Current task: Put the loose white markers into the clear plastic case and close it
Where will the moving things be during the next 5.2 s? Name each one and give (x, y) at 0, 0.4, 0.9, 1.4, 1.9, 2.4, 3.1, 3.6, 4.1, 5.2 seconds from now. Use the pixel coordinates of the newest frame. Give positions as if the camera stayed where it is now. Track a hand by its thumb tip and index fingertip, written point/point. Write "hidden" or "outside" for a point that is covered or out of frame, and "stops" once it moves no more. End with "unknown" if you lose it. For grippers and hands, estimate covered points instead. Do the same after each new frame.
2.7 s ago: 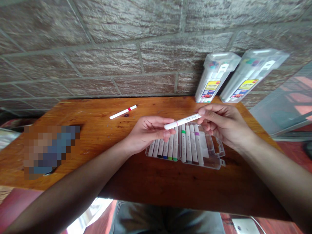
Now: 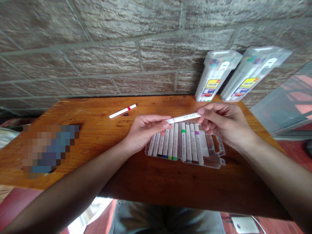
white marker with pink end: (182, 118) (180, 119) (179, 120) (178, 121) (182, 118) (182, 118) (179, 121) stops
right hand: (198, 110)/(200, 118) (196, 112)/(198, 119) (193, 117)/(195, 121) (194, 117)/(195, 121) (197, 111)/(199, 118) (198, 112)/(200, 117) (194, 116)/(196, 120) (192, 118)/(194, 123) stops

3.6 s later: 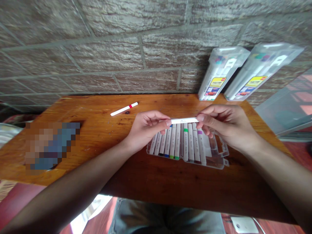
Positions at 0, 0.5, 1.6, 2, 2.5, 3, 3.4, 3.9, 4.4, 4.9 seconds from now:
left hand: (176, 124)/(171, 122) (175, 124)/(171, 121) (176, 125)/(172, 121) (178, 127)/(172, 123) (176, 122)/(168, 128) (180, 130)/(174, 123) (177, 127)/(175, 120) (180, 131)/(173, 123) (173, 120)/(170, 128) (178, 130)/(173, 124)
right hand: (196, 116)/(197, 122) (196, 117)/(197, 122) (195, 118)/(196, 123) (194, 119)/(195, 124) (192, 122)/(194, 126) (195, 118)/(196, 123) (195, 118)/(197, 123) (194, 119)/(194, 125) stops

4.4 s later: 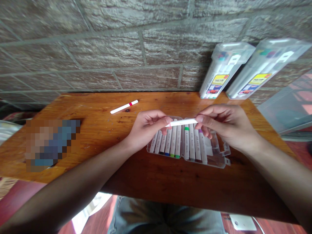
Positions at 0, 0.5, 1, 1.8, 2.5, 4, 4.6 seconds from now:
white marker with pink end: (180, 122) (181, 122) (180, 122) (180, 127) (185, 134) (181, 124) (181, 120)
left hand: (174, 118)/(171, 127) (179, 128)/(174, 122) (178, 127)/(173, 122) (184, 132)/(173, 128) (185, 137)/(183, 136) (177, 122)/(178, 122) (171, 118)/(174, 117)
right hand: (194, 119)/(196, 124) (196, 118)/(197, 123) (194, 118)/(196, 123) (187, 133)/(189, 128) (182, 140)/(185, 137) (190, 128)/(187, 124) (197, 123)/(192, 119)

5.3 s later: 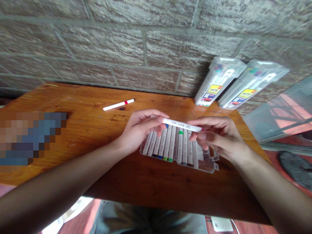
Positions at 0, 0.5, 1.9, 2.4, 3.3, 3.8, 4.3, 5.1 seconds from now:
white marker with pink end: (178, 124) (178, 124) (178, 124) (178, 122) (184, 118) (185, 119) (184, 119) (180, 122)
left hand: (167, 120)/(169, 118) (166, 119)/(169, 119) (167, 120)/(169, 119) (170, 119)/(169, 119) (165, 120)/(174, 113) (166, 121)/(175, 115) (168, 122)/(175, 116) (175, 125)/(171, 123)
right hand: (195, 135)/(190, 122) (197, 132)/(189, 121) (200, 132)/(190, 123) (196, 125)/(190, 119) (203, 117)/(197, 113) (203, 118)/(197, 113) (203, 118)/(198, 115) (198, 122)/(194, 119)

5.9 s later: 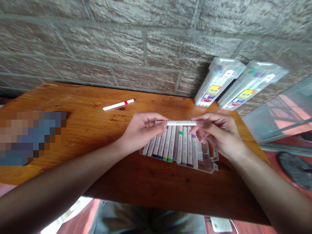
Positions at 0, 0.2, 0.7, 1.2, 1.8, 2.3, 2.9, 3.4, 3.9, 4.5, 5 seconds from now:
white marker with pink end: (179, 123) (179, 123) (179, 123) (178, 123) (178, 124) (183, 135) (184, 136) (184, 133) (182, 127) (177, 122) (177, 122)
left hand: (170, 125)/(170, 125) (170, 125)/(171, 125) (176, 127)/(171, 126) (170, 126)/(171, 126) (172, 126)/(171, 125) (174, 137)/(174, 136) (174, 139)/(176, 139) (173, 136)/(175, 134) (173, 128)/(172, 128) (170, 122)/(167, 123) (169, 120)/(166, 123)
right hand: (196, 123)/(193, 120) (196, 123)/(193, 120) (196, 123)/(192, 120) (196, 123)/(192, 120) (195, 124)/(191, 121) (179, 140)/(182, 138) (177, 140)/(181, 139) (180, 137)/(182, 136) (183, 131)/(182, 126) (193, 125)/(190, 120) (199, 124)/(193, 117)

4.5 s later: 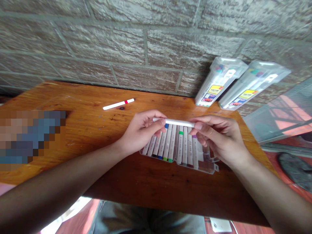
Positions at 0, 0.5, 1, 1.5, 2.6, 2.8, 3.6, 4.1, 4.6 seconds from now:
white marker with pink end: (178, 122) (178, 122) (178, 122) (178, 123) (178, 122) (178, 122) (177, 122) (180, 120) (183, 119)
left hand: (171, 122)/(167, 123) (170, 120)/(166, 123) (169, 119)/(166, 122) (168, 120)/(166, 123) (168, 118)/(166, 122) (169, 118)/(165, 122) (171, 120)/(166, 122) (172, 120)/(171, 118) (167, 119)/(175, 115)
right hand: (194, 125)/(191, 120) (200, 124)/(193, 117) (202, 125)/(195, 118) (196, 126)/(192, 121) (202, 127)/(195, 120) (203, 126)/(196, 119) (197, 126)/(193, 122) (196, 119)/(196, 117) (199, 115)/(197, 116)

